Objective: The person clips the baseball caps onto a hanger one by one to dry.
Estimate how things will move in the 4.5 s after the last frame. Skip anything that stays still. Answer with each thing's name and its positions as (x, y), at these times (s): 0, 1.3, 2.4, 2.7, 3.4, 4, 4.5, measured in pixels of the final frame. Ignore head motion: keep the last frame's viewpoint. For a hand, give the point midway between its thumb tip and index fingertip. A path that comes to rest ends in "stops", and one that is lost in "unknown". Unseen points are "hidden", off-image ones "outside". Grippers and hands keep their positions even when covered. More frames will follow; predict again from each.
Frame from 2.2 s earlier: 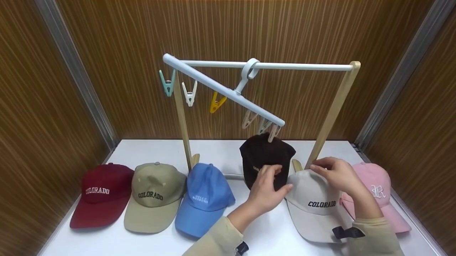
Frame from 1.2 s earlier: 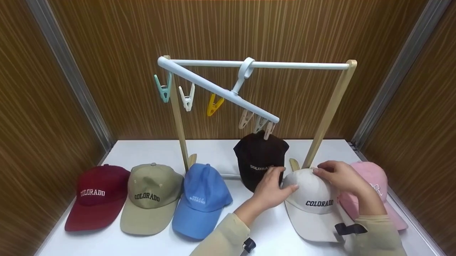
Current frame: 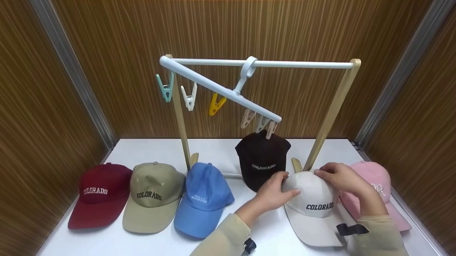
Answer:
white Colorado baseball cap: (311, 206) (302, 207) (293, 203) (288, 202) (282, 199) (280, 200) (277, 199)
left hand: (296, 179) (289, 180) (285, 175) (283, 173) (279, 171) (276, 172) (274, 171)
right hand: (319, 171) (314, 173) (309, 169) (306, 169) (302, 167) (300, 168) (298, 168)

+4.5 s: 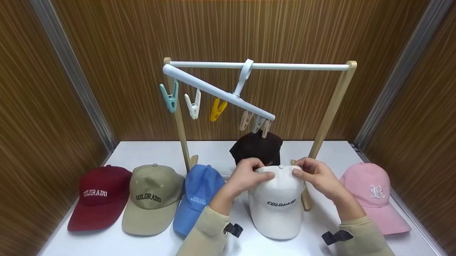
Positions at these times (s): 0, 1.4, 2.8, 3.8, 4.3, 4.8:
white Colorado baseball cap: (276, 201) (267, 197) (255, 187) (250, 183) (249, 179) (248, 177)
left hand: (273, 173) (267, 169) (257, 160) (250, 154) (248, 149) (247, 147)
right hand: (297, 169) (287, 168) (276, 160) (269, 155) (267, 151) (264, 142)

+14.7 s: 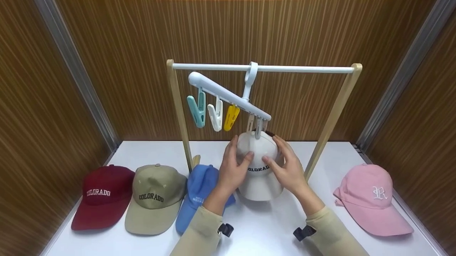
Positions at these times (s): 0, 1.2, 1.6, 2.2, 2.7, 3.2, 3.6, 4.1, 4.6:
left hand: (248, 142) (248, 160) (250, 164) (255, 171) (265, 179) (280, 183) (297, 187) (313, 193) (319, 192)
right hand: (273, 146) (285, 160) (291, 166) (304, 171) (313, 169) (325, 166) (339, 163) (352, 162) (359, 164)

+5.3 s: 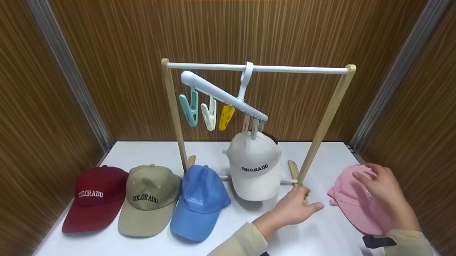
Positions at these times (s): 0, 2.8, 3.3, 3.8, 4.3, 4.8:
pink baseball cap: (365, 198) hidden (348, 200) (345, 201) stops
left hand: (320, 196) (326, 203) (328, 203) (330, 205) (329, 208) (329, 209)

